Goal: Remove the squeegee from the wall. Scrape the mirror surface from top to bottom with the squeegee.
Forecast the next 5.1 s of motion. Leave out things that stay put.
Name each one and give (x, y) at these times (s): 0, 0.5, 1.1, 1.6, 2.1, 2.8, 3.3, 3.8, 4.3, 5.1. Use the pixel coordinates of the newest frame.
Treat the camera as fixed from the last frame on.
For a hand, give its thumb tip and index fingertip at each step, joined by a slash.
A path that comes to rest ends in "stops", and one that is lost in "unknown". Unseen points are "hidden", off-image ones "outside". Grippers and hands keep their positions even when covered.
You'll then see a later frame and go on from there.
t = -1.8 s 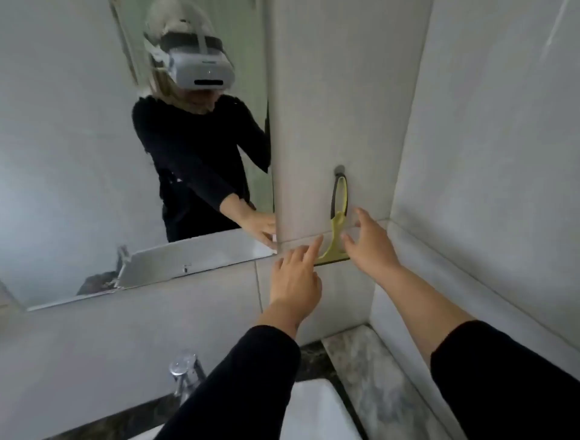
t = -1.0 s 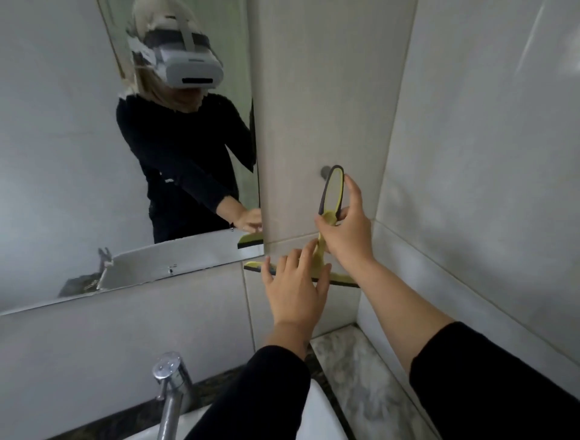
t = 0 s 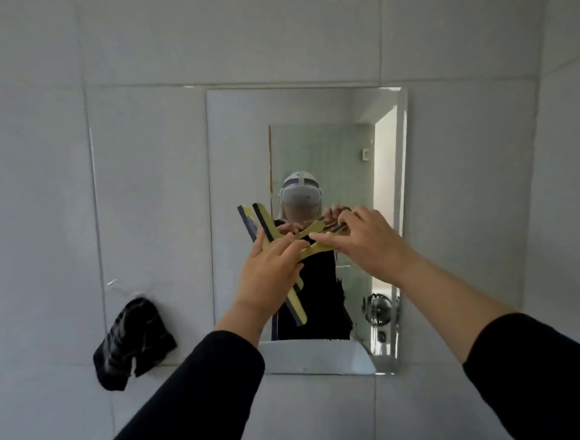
yellow squeegee: (310, 249) (238, 127) (259, 123) (316, 123) (371, 133) (349, 160) (287, 166) (277, 171) (343, 178) (361, 225)
left hand: (301, 263)/(306, 241) (261, 228)/(229, 202) (269, 227)/(229, 200) (304, 226)/(271, 192) (311, 231)/(287, 186) (287, 231)/(247, 194) (274, 241)/(233, 209) (279, 242)/(232, 210) (287, 241)/(244, 209) (290, 254)/(261, 217)
right hand: (344, 248)/(311, 230) (268, 135)/(242, 116) (287, 127)/(261, 110) (347, 129)/(319, 111) (383, 152)/(374, 126) (331, 177)/(353, 156) (272, 187)/(290, 159) (294, 192)/(276, 163) (365, 196)/(343, 171) (344, 248)/(363, 221)

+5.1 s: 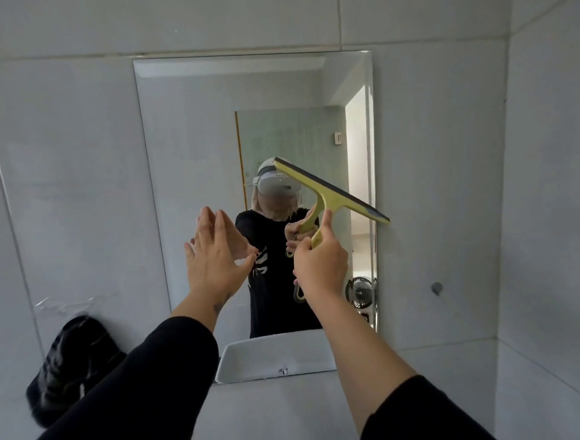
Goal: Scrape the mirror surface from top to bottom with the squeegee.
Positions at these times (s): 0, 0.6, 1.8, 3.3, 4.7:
yellow squeegee: (329, 210) (245, 225) (279, 235) (237, 295) (340, 322)
left hand: (254, 249)/(216, 209) (188, 253)/(150, 220) (235, 269)/(204, 239) (185, 271)/(171, 239) (247, 305)/(229, 263)
right hand: (312, 237)/(332, 205) (229, 258)/(244, 219) (309, 245)/(275, 228) (230, 319)/(238, 286) (358, 348)/(337, 320)

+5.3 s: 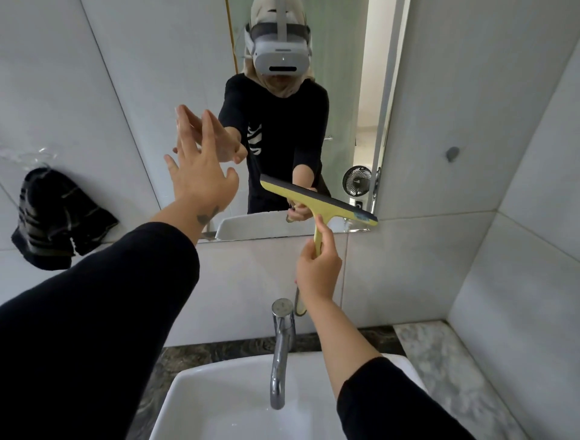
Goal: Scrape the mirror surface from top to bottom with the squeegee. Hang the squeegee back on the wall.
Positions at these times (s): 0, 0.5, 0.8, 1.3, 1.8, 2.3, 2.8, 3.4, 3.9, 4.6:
yellow squeegee: (322, 218) (267, 239) (222, 244) (207, 251) (272, 246) (356, 239) (428, 241) (446, 222) (448, 224) (445, 216)
left hand: (230, 168)/(205, 110) (202, 171)/(175, 114) (185, 184)/(164, 132) (189, 187)/(168, 133) (192, 188)/(166, 135) (258, 204)/(239, 152) (347, 216)/(343, 174) (385, 176)/(354, 138) (380, 203)/(347, 176) (388, 273)/(377, 244)
right hand: (313, 244)/(317, 214) (260, 262)/(267, 233) (222, 266)/(226, 238) (226, 277)/(213, 244) (310, 255)/(273, 239) (380, 250)/(348, 234) (426, 247)/(419, 227) (448, 208)/(458, 179) (473, 174)/(509, 160) (435, 182)/(456, 161)

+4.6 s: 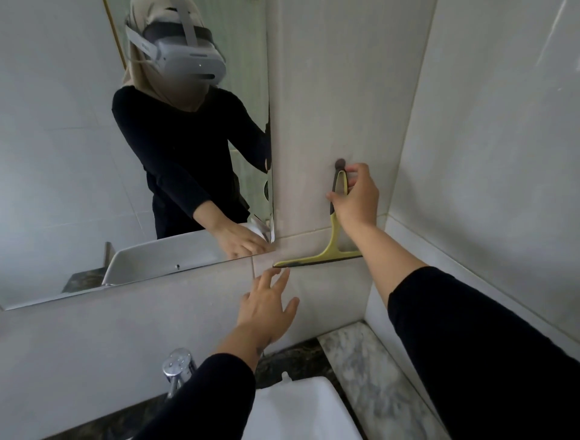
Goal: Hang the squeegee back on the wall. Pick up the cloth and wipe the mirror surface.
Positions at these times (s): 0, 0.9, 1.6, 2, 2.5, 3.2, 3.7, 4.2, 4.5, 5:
left hand: (296, 293)/(285, 263) outside outside outside unknown
right hand: (329, 194)/(345, 172) (24, 258)/(51, 227) outside outside unknown

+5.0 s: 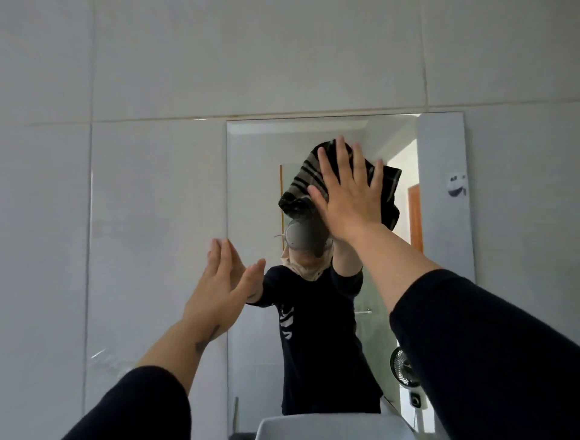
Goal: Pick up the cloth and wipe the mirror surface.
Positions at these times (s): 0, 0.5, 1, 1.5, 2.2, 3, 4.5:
black striped cloth: (340, 186) (270, 231) (340, 270) (436, 304) (321, 307) (351, 344) (292, 424)
left hand: (257, 265)/(223, 236) (251, 317)/(226, 273) (251, 338)/(230, 276) (252, 348)/(229, 277) (250, 326)/(231, 274) (257, 358)/(261, 304) (241, 383)/(263, 328)
right hand: (312, 183)/(326, 147) (238, 236)/(236, 197) (311, 281)/(296, 242) (412, 305)/(407, 261) (283, 322)/(286, 274) (318, 367)/(302, 319) outside/(238, 401)

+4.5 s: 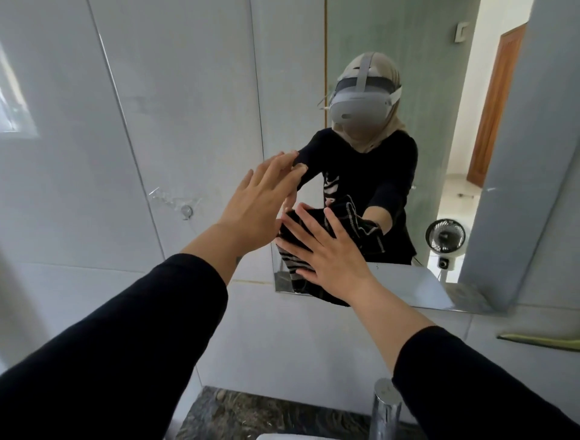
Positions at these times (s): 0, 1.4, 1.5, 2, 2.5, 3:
black striped cloth: (328, 251) (372, 290) (349, 290) (284, 269) (186, 229) (189, 244)
left hand: (280, 215)/(301, 165) (323, 236)/(334, 181) (322, 232)/(334, 181) (241, 263)/(233, 234) (154, 213)/(163, 190) (164, 238)/(173, 206)
right hand: (297, 267)/(279, 231) (338, 301)/(325, 268) (318, 305)/(300, 274) (261, 265)/(254, 234) (187, 198)/(171, 180) (190, 221)/(184, 209)

